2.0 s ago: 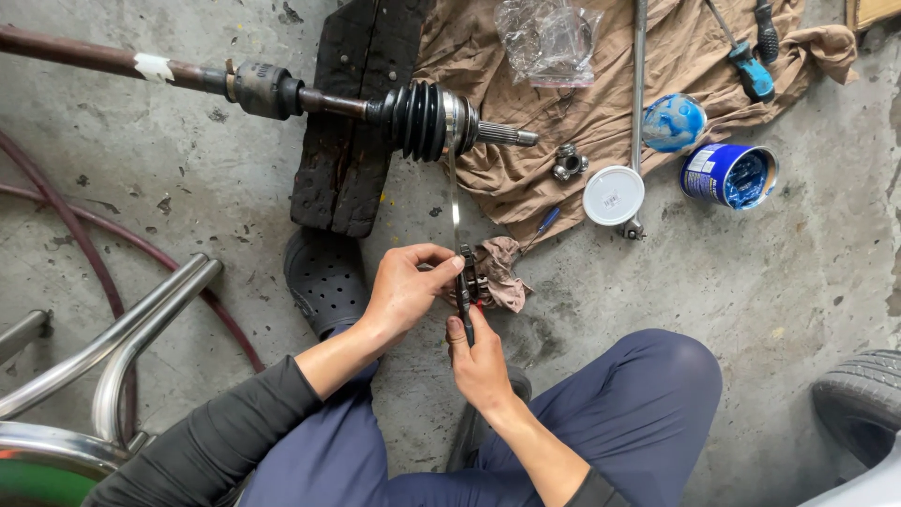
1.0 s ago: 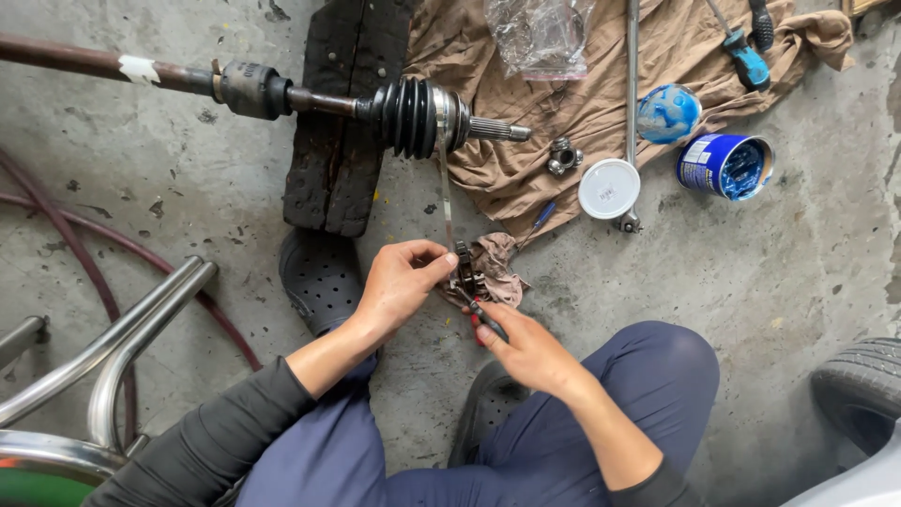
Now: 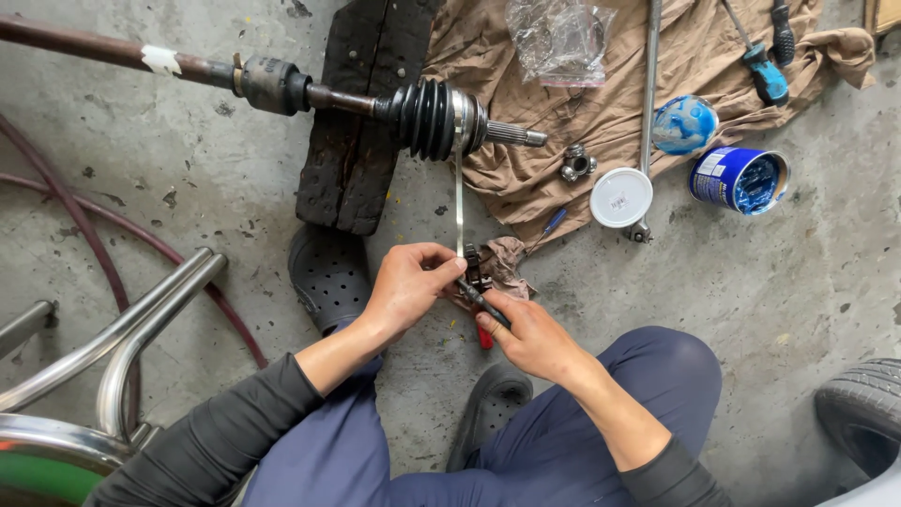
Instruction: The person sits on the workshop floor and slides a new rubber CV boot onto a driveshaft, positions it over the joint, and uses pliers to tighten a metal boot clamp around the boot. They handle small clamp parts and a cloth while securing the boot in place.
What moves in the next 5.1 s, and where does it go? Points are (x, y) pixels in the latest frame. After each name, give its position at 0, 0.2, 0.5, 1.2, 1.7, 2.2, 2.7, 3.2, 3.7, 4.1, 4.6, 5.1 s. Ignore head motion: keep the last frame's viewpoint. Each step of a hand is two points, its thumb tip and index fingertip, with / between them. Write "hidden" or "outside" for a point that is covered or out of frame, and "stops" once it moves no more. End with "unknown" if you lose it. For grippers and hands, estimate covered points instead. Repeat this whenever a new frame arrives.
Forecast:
black-handled cutting pliers: (483, 303) (501, 309) (549, 202) (542, 194) stops
metal boot clamp band: (459, 175) (449, 180) (446, 180) (463, 168) (449, 165) (450, 153) (448, 151) (445, 151) (454, 151) stops
left hand: (461, 261)/(463, 267) (451, 261)/(450, 261) (450, 277)/(448, 264) (470, 239)/(464, 239) (460, 224)/(455, 226) (458, 213)/(454, 219) (458, 220)/(453, 221) (457, 216)/(456, 217) (463, 212)/(459, 217) (465, 210)/(460, 213) stops
right hand: (478, 318)/(476, 300) (510, 319)/(505, 295) (547, 227)/(559, 201) (473, 316)/(487, 296) (475, 324)/(491, 293) (467, 322)/(483, 291) (466, 321)/(481, 290) (467, 314)/(485, 281) (455, 307)/(479, 278) (454, 312)/(478, 280) (458, 306)/(481, 276) (457, 298)/(481, 270)

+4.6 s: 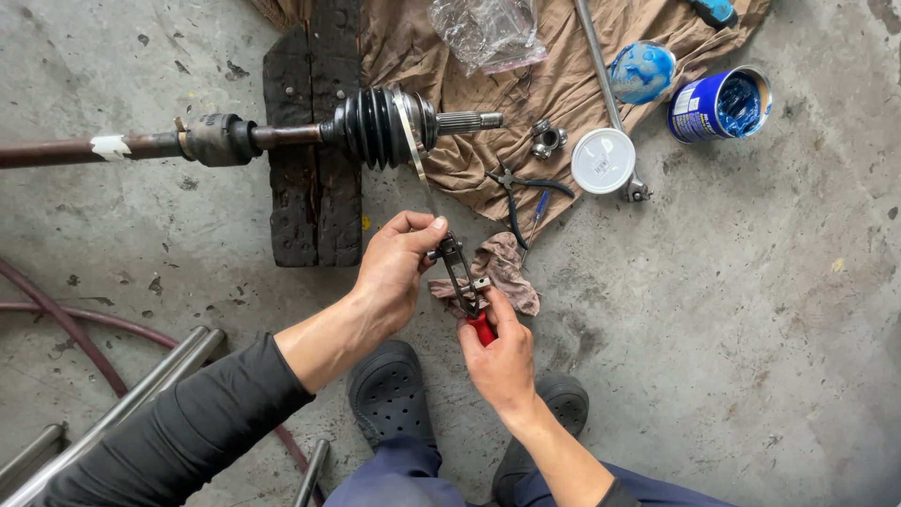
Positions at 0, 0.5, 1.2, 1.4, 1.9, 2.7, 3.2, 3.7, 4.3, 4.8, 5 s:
red-handled banding tool: (467, 290) (468, 285) (474, 276) (473, 277) (472, 273) (481, 273) (479, 259) (471, 261) (450, 273) (455, 271) (455, 266)
metal boot clamp band: (418, 166) (421, 167) (429, 161) (427, 161) (419, 159) (426, 152) (432, 146) (426, 156) stops
left hand: (441, 220)/(438, 227) (442, 215)/(439, 223) (444, 211)/(441, 218) (443, 201)/(445, 219) (444, 197)/(431, 204) (455, 203)/(441, 211) (453, 188)/(448, 202) (445, 194)/(442, 199) (437, 190)/(434, 203) stops
right hand: (465, 321)/(479, 284) (461, 312)/(478, 279) (467, 304)/(477, 275) (468, 304)/(477, 276) (468, 299)/(478, 270) (471, 290)/(479, 258) (468, 285)/(474, 253) (465, 285)/(470, 254) (447, 303)/(447, 279) (455, 296)/(452, 273) (456, 291)/(455, 264)

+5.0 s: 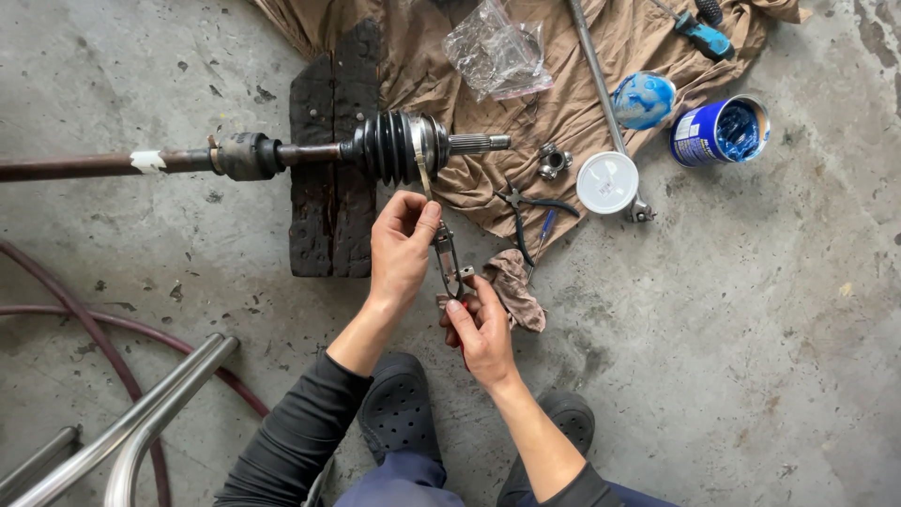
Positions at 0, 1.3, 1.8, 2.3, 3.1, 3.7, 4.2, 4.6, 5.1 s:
red-handled banding tool: (452, 279) (459, 280) (463, 290) (463, 291) (462, 293) (463, 288) (464, 295) stops
left hand: (436, 204)/(434, 212) (456, 255)/(434, 206) (452, 263)/(439, 217) (455, 267)/(438, 225) (455, 273)/(440, 242) (457, 271)/(445, 244) (455, 269)/(444, 245) (455, 271)/(445, 248) (456, 275)/(448, 252)
right hand: (453, 302)/(453, 277) (464, 298)/(476, 259) (477, 275)/(469, 267) (479, 278)/(471, 271) (480, 280)/(470, 277) (481, 279)/(470, 276) (474, 282)/(467, 270) stops

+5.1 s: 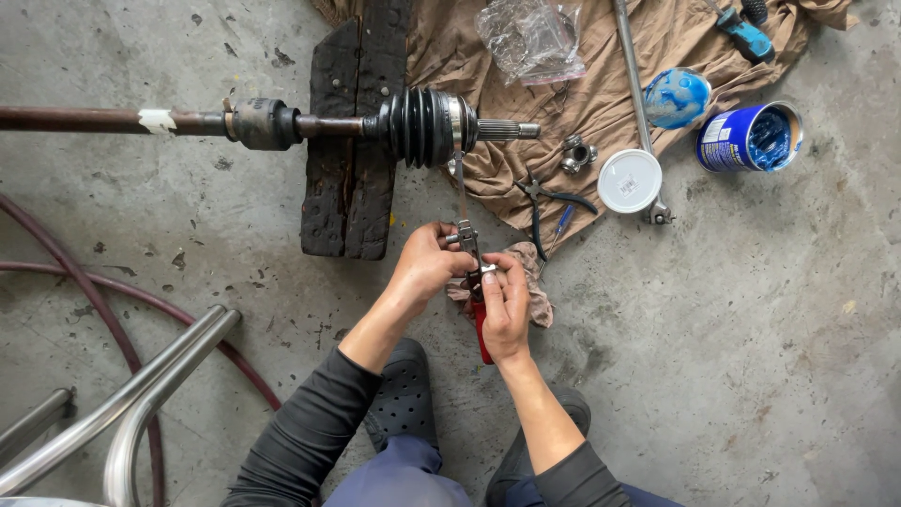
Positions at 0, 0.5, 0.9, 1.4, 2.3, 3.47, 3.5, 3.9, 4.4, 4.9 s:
red-handled banding tool: (476, 284) (466, 288) (469, 282) (459, 265) (450, 262) (434, 265) stops
metal boot clamp band: (459, 163) (469, 163) (468, 158) (476, 148) (475, 142) (491, 147) (492, 146) (494, 143) (489, 144) (484, 147)
left hand: (472, 262)/(465, 237) (466, 265)/(460, 236) (472, 261)/(464, 233) (470, 243)/(469, 226) (462, 227)/(466, 222) (442, 248)/(451, 233) (441, 247)/(451, 233) (434, 243)/(451, 234) (443, 249)/(455, 232) (446, 250)/(456, 237)
right hand: (491, 276)/(485, 258) (470, 205)/(466, 196) (464, 192)/(467, 200) (466, 188)/(466, 185) (461, 196)/(462, 184) (463, 192)/(468, 191) (464, 192)/(469, 191) (462, 193)/(467, 191) (462, 198)/(466, 192) (458, 203)/(459, 196)

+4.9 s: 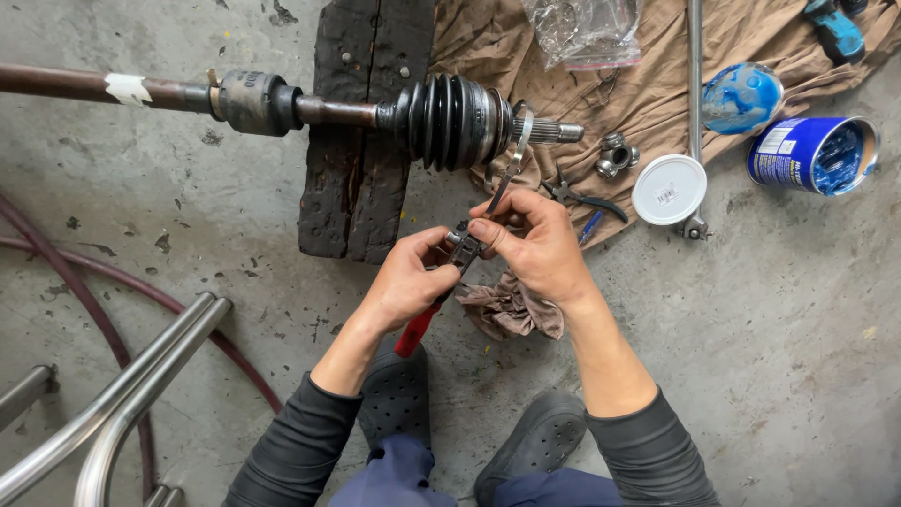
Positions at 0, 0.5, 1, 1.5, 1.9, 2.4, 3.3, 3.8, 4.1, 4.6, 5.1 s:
red-handled banding tool: (441, 287) (449, 288) (452, 285) (452, 285) (448, 285) (452, 285) (452, 281) (448, 280) (451, 276) (452, 282) (461, 293)
metal boot clamp band: (515, 161) (516, 162) (512, 166) (511, 164) (506, 166) (504, 167) (503, 179) (499, 179) (498, 176) (490, 174) (493, 169)
left hand: (455, 272)/(468, 255) (450, 281)/(468, 253) (451, 287)/(468, 253) (454, 284)/(467, 257) (451, 283)/(461, 254) (451, 296)/(457, 254) (467, 286)/(462, 251) (465, 288)/(454, 252) (464, 285)/(458, 251) (474, 279)/(473, 249) (476, 263)/(496, 243)
right hand: (476, 228)/(478, 215) (476, 231)/(480, 222) (475, 236)/(478, 228) (475, 239)/(484, 234) (469, 240)/(473, 234) (469, 248)/(471, 239) (465, 247)/(466, 237) (461, 246)/(460, 238) (467, 233)/(464, 230) (471, 225)/(463, 223) (483, 216)/(486, 214)

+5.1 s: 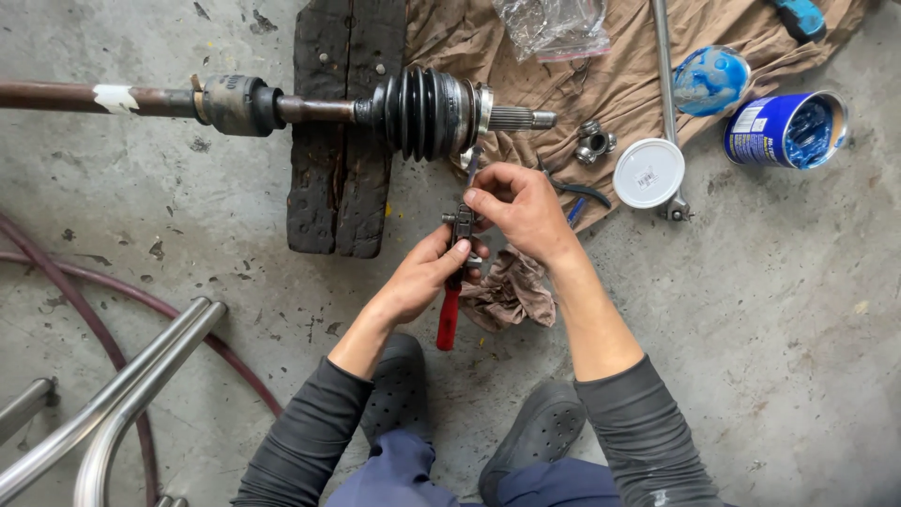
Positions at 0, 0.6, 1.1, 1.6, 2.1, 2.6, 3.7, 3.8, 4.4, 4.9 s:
red-handled banding tool: (455, 273) (453, 271) (450, 268) (443, 265) (428, 265) (435, 272) (435, 285) (435, 283) (437, 273) (437, 274)
metal boot clamp band: (476, 148) (471, 145) (475, 151) (466, 138) (445, 135) (443, 133) (443, 145) (443, 143) stops
left hand: (467, 241)/(486, 224) (466, 236)/(473, 221) (464, 233)/(473, 219) (455, 233)/(463, 223) (441, 230)/(447, 218) (437, 228)/(449, 218) (430, 224)/(452, 218) (430, 226)/(452, 218) (434, 230)/(450, 224) (437, 232)/(452, 217)
right hand: (469, 193)/(472, 193) (468, 190)/(468, 188) (509, 122)/(475, 125) (488, 106)/(453, 95) (460, 115)/(435, 100) (489, 209)/(475, 195) (452, 272)/(451, 253) (453, 271)/(452, 252) (454, 265)/(455, 247) (462, 206)/(455, 187)

